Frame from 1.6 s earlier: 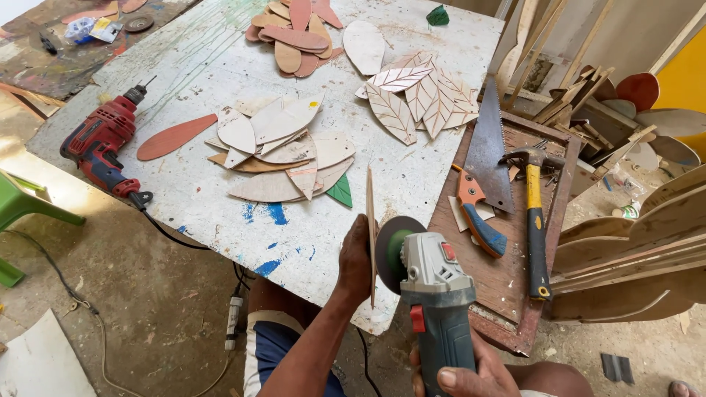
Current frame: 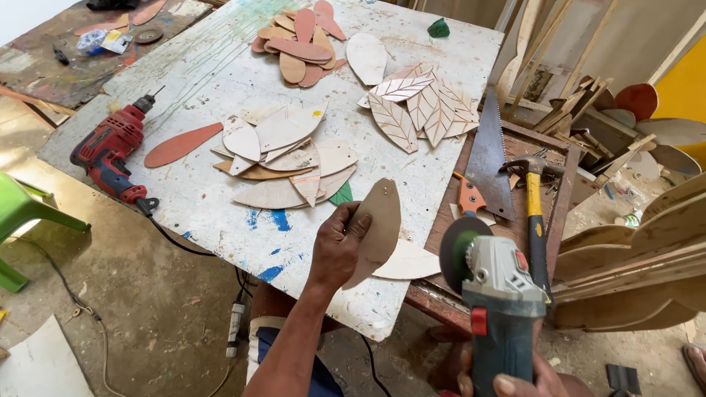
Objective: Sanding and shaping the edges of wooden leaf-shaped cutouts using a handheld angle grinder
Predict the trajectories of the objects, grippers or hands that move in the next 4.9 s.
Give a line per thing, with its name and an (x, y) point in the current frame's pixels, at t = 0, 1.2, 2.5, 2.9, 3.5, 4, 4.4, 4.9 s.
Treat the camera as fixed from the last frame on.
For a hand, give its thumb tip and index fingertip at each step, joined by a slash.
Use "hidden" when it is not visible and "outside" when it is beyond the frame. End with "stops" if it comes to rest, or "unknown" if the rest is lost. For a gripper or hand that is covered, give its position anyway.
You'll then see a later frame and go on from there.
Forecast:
grey and teal angle grinder: (502, 314) (459, 326) hidden hidden (534, 324) (543, 322) (515, 279) (431, 210)
beige wooden leaf cutout: (376, 232) (355, 206) (380, 154) stops
pale wooden leaf cutout: (406, 261) (406, 261) (384, 256) (380, 240) (401, 277) (385, 231) (376, 210) (372, 208)
left hand: (368, 216)/(371, 214) (325, 191)/(331, 181) (375, 228)/(371, 224) (366, 250)/(355, 233) (359, 267)/(363, 236) (378, 254)/(371, 242) (355, 227)/(347, 210) (382, 236)/(366, 216)
right hand: (501, 374)/(466, 353) (458, 380)/(447, 348) unknown

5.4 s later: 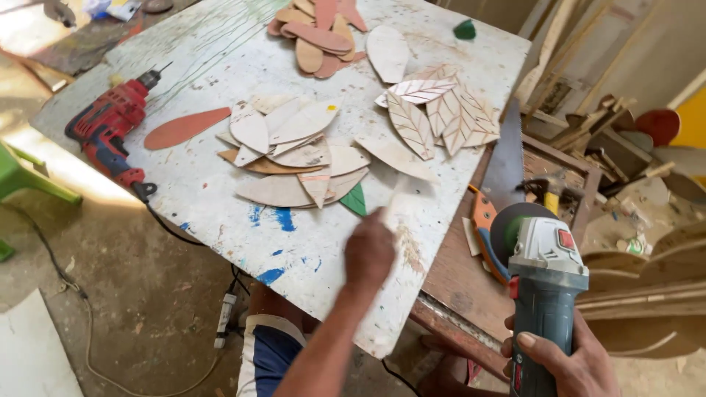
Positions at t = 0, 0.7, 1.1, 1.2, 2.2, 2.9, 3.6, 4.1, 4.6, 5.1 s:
grey and teal angle grinder: (545, 300) (556, 328) (524, 301) (521, 295) (561, 327) (526, 304) (452, 213) (489, 228) (449, 207) (441, 201)
pale wooden leaf cutout: (395, 201) (396, 220) (400, 225) (399, 227) (414, 218) (402, 225) (397, 221) stops
left hand: (390, 232)/(381, 210) (383, 242)/(377, 234) (380, 249)/(379, 226) (383, 247)/(382, 223) (404, 191)/(404, 200) (380, 203)/(382, 201) (388, 239)/(383, 216) (390, 154)/(393, 154) (384, 224)/(379, 206) (383, 225)/(381, 208)
right hand: (522, 334)/(527, 307) (533, 362)/(541, 329) (505, 337)/(504, 316) (502, 329)/(504, 308) (537, 360)/(545, 337) (507, 335)/(518, 312) (435, 227)/(450, 199) (466, 245)/(485, 220) (438, 225)/(448, 203) (426, 217)/(436, 189)

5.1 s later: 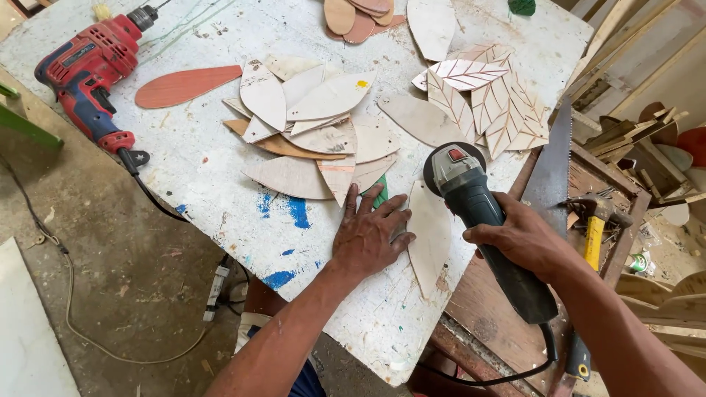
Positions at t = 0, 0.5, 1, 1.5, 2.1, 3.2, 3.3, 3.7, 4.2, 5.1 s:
grey and teal angle grinder: (485, 221) (482, 222) (485, 237) (491, 260) (491, 308) outside outside outside outside (504, 308)
pale wooden leaf cutout: (428, 236) (428, 237) (427, 239) (427, 240) (423, 238) (432, 235) (432, 235) (426, 237) (427, 250) (432, 256)
left hand: (410, 236)/(409, 214) (411, 235)/(408, 215) (410, 236)/(407, 215) (410, 235)/(407, 216) (412, 236)/(408, 217) (403, 230)/(415, 214) (408, 217)/(422, 202) (407, 244)/(444, 207) (417, 277)/(415, 242) (420, 292)/(415, 270)
right hand: (468, 239)/(479, 203) (460, 238)/(474, 203) (466, 254)/(479, 218) (470, 278)/(483, 236) (469, 318)/(483, 285) outside unknown

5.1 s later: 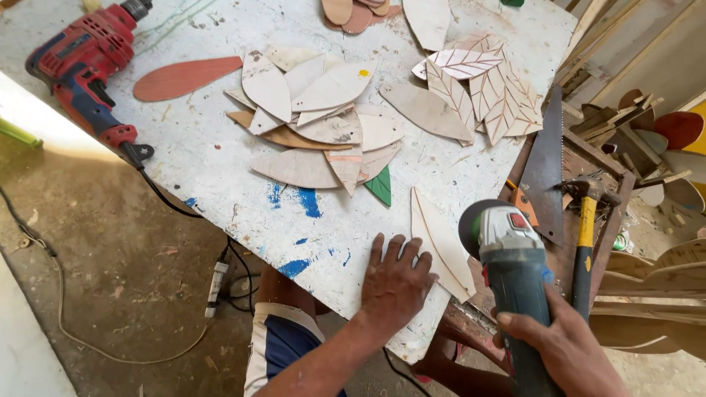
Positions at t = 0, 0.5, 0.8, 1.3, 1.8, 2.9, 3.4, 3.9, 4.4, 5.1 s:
grey and teal angle grinder: (516, 287) (490, 277) (489, 279) (488, 273) (502, 262) (502, 299) (503, 272) (515, 329) (513, 318) (536, 332)
left hand: (431, 277)/(426, 256) (428, 269)/(420, 270) (424, 269)/(423, 267) (423, 271)/(421, 267) (427, 265)/(420, 268) (428, 262)/(420, 258) (429, 264)/(418, 261) (427, 265)/(423, 253) (428, 265)/(423, 262) (431, 268)/(425, 260)
right hand: (500, 316)/(507, 300) (473, 293)/(478, 269) (475, 295)/(482, 268) (474, 286)/(477, 266) (485, 274)/(493, 261) (487, 311)/(485, 289) (479, 275)/(493, 259) (502, 355)/(497, 311) (499, 335)/(496, 305) (521, 357)/(523, 326)

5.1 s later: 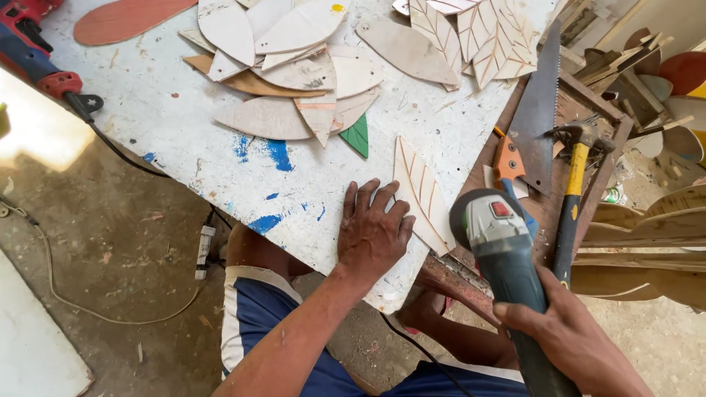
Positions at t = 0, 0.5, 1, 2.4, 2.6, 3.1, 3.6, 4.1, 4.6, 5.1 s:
grey and teal angle grinder: (512, 278) (502, 290) (515, 264) (498, 279) (498, 279) (494, 265) (591, 287) (560, 259) (473, 203) (468, 204)
pale wooden leaf cutout: (424, 196) (421, 196) (425, 197) (424, 204) (424, 205) (425, 206) (430, 212) (407, 183) (409, 188) (407, 191)
left hand: (409, 219)/(403, 212) (409, 219)/(404, 212) (408, 220)/(404, 211) (421, 211)/(417, 168) (421, 211)/(418, 167) (421, 211)/(417, 167) (433, 171)/(427, 156) (390, 243)/(414, 234) (410, 246)/(399, 211) (409, 248)/(400, 210)
right hand: (495, 303)/(501, 273) (488, 314)/(488, 295) (495, 272)/(500, 258) (487, 311)/(501, 272) (484, 309)/(496, 275) (479, 288)/(484, 270) (559, 319)/(571, 299) (529, 303)/(542, 266) (459, 228)/(471, 183) (457, 228)/(464, 184)

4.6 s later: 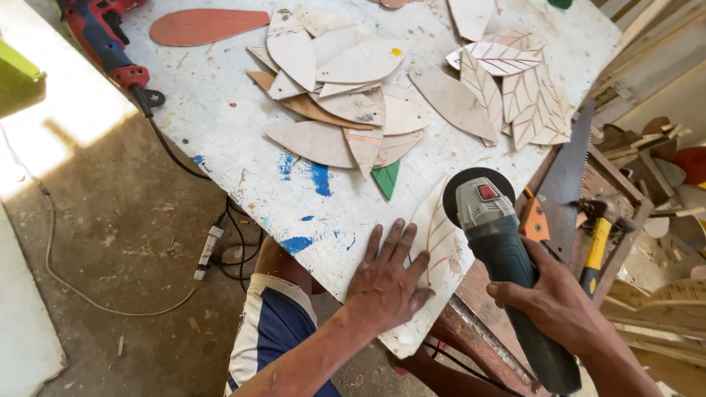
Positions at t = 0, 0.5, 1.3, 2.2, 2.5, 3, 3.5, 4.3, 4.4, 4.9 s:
grey and teal angle grinder: (505, 262) (499, 261) (496, 237) (493, 290) (495, 286) (492, 259) (503, 296) (492, 280) (490, 274) (506, 293)
pale wooden leaf cutout: (439, 234) (437, 236) (442, 240) (432, 239) (434, 243) (438, 246) (434, 240) (432, 250) stops
left hand: (433, 291)/(425, 254) (431, 292)/(427, 253) (430, 292)/(425, 259) (428, 289)/(418, 264) (428, 289)/(419, 266) (426, 289)/(421, 265) (409, 279)/(416, 275) (407, 280)/(416, 273) (408, 280)/(416, 274) (409, 283)/(410, 277)
right hand: (490, 285)/(503, 241) (487, 284)/(495, 241) (482, 257)/(494, 221) (483, 318)/(489, 274) (486, 310)/(496, 261) (482, 286)/(492, 239) (490, 327)/(500, 278) (481, 306)/(492, 257) (478, 299)/(489, 246) (496, 332)/(513, 274)

